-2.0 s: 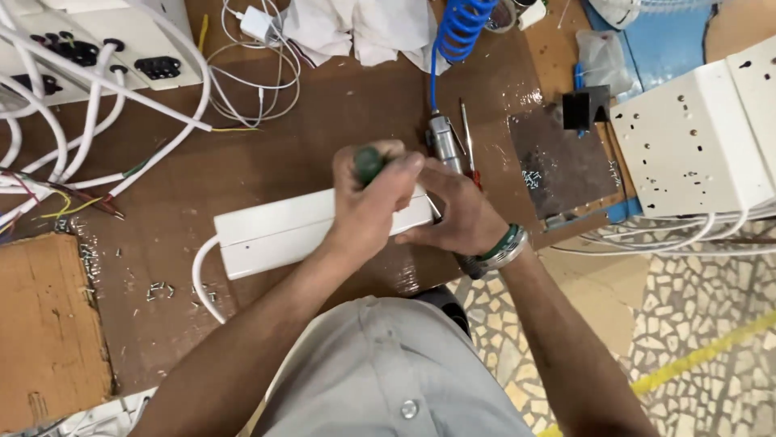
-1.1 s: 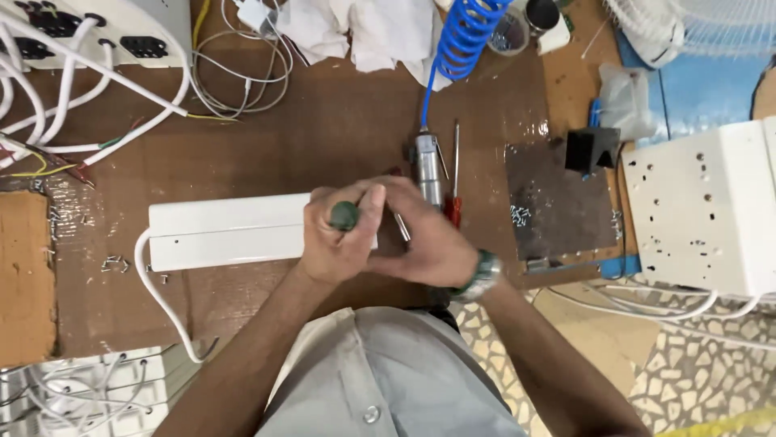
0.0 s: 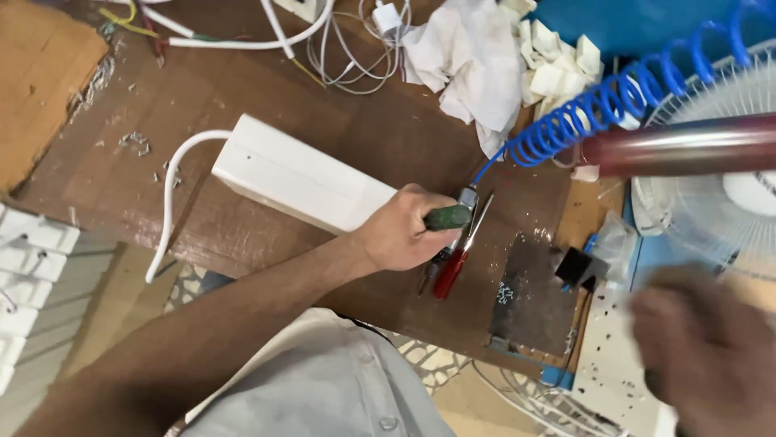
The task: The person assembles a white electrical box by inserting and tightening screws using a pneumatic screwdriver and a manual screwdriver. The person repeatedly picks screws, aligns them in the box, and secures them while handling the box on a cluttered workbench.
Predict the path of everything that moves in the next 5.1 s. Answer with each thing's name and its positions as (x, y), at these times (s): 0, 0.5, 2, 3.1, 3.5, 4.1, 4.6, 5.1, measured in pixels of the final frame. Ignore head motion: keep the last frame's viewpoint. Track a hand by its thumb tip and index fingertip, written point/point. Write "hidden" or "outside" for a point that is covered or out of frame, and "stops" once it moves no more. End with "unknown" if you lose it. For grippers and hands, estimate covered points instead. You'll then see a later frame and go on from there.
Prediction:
white electrical box with cord: (318, 185) (318, 185) (356, 209) (345, 192) (333, 177) (328, 183) (326, 176) (326, 176)
green-handled screwdriver: (434, 220) (429, 222) (97, 160) (62, 128) stops
small red-tipped mallet: (679, 237) (583, 254) (428, 189) stops
left hand: (451, 233)/(443, 237) (448, 240)/(438, 243) (105, 170)/(94, 153) (300, 154)/(306, 139) (407, 210)/(415, 198) (429, 182)/(419, 184) (432, 187)/(422, 186) (435, 182)/(433, 184)
right hand: (634, 305)/(634, 318) (584, 307)/(603, 293) (392, 258)/(419, 208) (391, 247)/(435, 191) (385, 240)/(432, 187) (405, 245)/(442, 197) (437, 235)/(473, 222) (441, 230)/(480, 206)

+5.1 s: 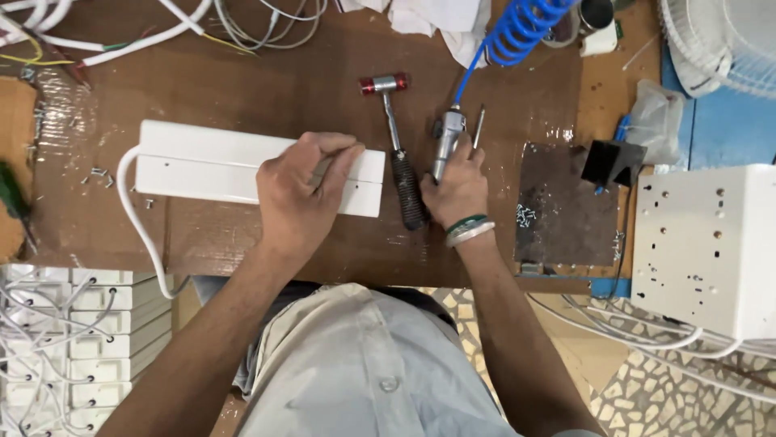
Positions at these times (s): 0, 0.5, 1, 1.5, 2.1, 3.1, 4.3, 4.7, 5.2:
silver pneumatic screwdriver with blue hose: (445, 149) (432, 145) (496, 175) (562, 279) (535, 300) (367, 189) (380, 197) (309, 165) (308, 168)
small metal screw: hidden hidden hidden (380, 267) (369, 275) (307, 215) hidden hidden hidden
left hand: (355, 147)/(352, 150) (330, 155)/(336, 149) (336, 157)/(339, 149) (362, 283)/(373, 266) (352, 289)/(363, 274) (343, 204)/(298, 165) (374, 216)/(334, 162) stops
right hand: (429, 180)/(464, 141) (413, 165)/(450, 146) (496, 167)/(478, 136) (600, 249)/(585, 212) (533, 274)/(525, 236) (314, 179)/(317, 148) (327, 196)/(331, 175) (269, 199)/(280, 178) (270, 198)/(281, 175)

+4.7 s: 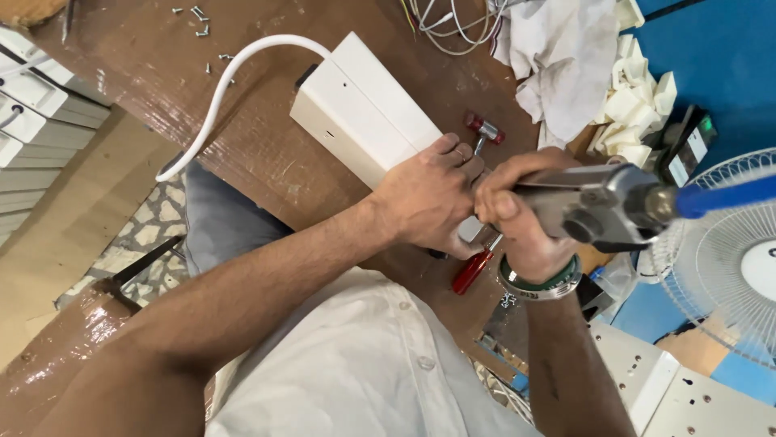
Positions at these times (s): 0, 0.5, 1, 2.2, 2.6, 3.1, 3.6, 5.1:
white electrical box with cord: (390, 137) (386, 138) (389, 137) (386, 133) (383, 134) (389, 138) (405, 161) (411, 160)
silver pneumatic screwdriver with blue hose: (576, 206) (545, 210) (559, 193) (556, 216) (570, 218) (648, 329) outside (521, 124)
left hand: (474, 248)/(464, 186) (476, 247)/(464, 182) (477, 245)/(457, 188) (477, 244)/(464, 179) (478, 243)/(466, 173) (464, 226)/(466, 179) (472, 196)/(484, 189) outside
right hand: (498, 197)/(501, 184) (510, 201)/(511, 186) (519, 188)/(521, 171) (525, 198)/(541, 169) (540, 186)/(550, 163) (595, 239)/(578, 238) (520, 281)/(515, 274) (514, 227)/(526, 236)

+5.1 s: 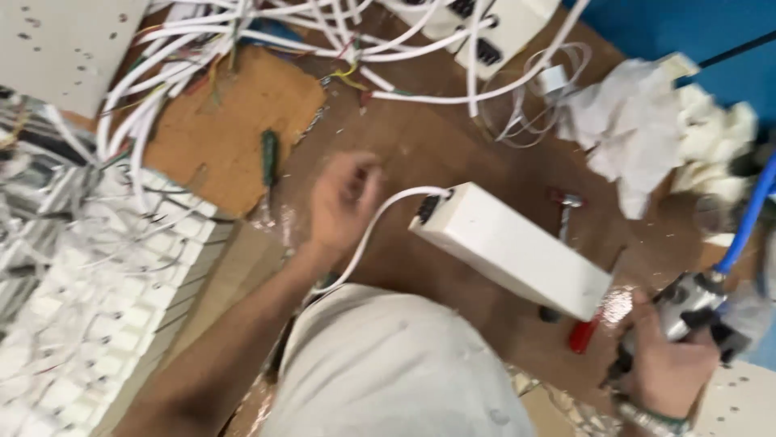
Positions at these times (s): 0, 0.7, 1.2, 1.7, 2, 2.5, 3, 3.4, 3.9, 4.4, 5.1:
green-handled screwdriver: (268, 170) (355, 142) (528, 181) (543, 205) (544, 212) (545, 220) (538, 232) (558, 206) (377, 85) (298, 150) (298, 150)
small red-tipped mallet: (564, 237) (564, 237) (628, 283) hidden hidden hidden hidden (670, 281) (676, 277) stops
silver pneumatic screwdriver with blue hose: (669, 318) (676, 298) (665, 318) (665, 318) (665, 318) (665, 318) (665, 318) (665, 318) (655, 307) outside outside
left hand: (375, 179)/(374, 161) (344, 143)/(357, 119) (566, 186)/(523, 217) (574, 223)/(522, 234) (569, 224)/(519, 228) (565, 231)/(523, 234) (562, 241)/(522, 242) (570, 222)/(540, 235) (372, 99)/(369, 85) (323, 167)/(325, 156) (424, 253)/(436, 239)
right hand: (636, 301)/(651, 307) (600, 310)/(623, 289) (596, 296)/(598, 285) outside outside (658, 387)/(645, 371) (646, 323)/(654, 346) (597, 292)/(601, 281) (583, 308)/(611, 297) (715, 350)/(667, 338) outside/(764, 309)

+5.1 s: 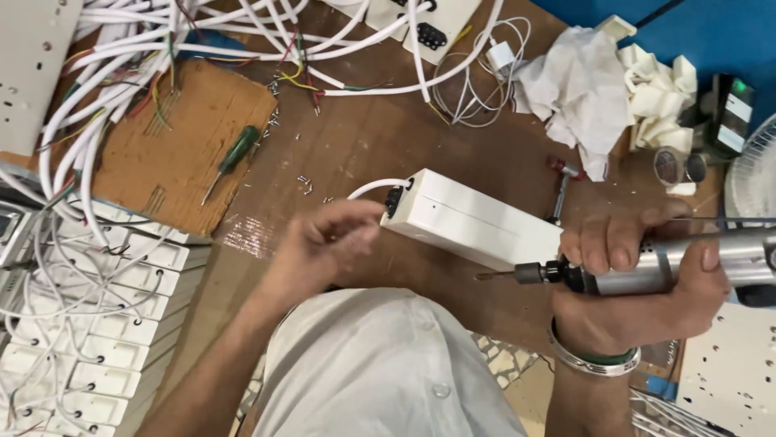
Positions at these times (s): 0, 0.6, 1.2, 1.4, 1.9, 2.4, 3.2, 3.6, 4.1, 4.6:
white electrical box with cord: (483, 227) (483, 227) (483, 227) (483, 227) (483, 227) (483, 227) (483, 227) (465, 226) stops
silver pneumatic screwdriver with blue hose: (661, 267) (683, 273) (713, 246) (719, 249) (727, 237) (605, 245) (507, 172) (432, 183) (472, 196) (461, 189)
small metal screw: hidden (449, 249) (463, 217) (462, 221) (462, 219) (444, 258) (429, 197) (425, 209) stops
left hand: (367, 235)/(377, 219) (433, 248)/(452, 243) (449, 221)/(458, 210) (449, 226)/(458, 214) (452, 227)/(459, 214) (437, 266)/(440, 243) (442, 221)/(435, 172) (463, 253)/(447, 179) stops
right hand: (714, 250)/(655, 221) (698, 262)/(653, 216) (712, 227)/(692, 185) (700, 228)/(677, 187) (697, 217)/(665, 178) (566, 242)/(553, 212) (490, 182)/(488, 152) (488, 195)/(489, 183) (483, 200)/(489, 181) (496, 197)/(500, 179)

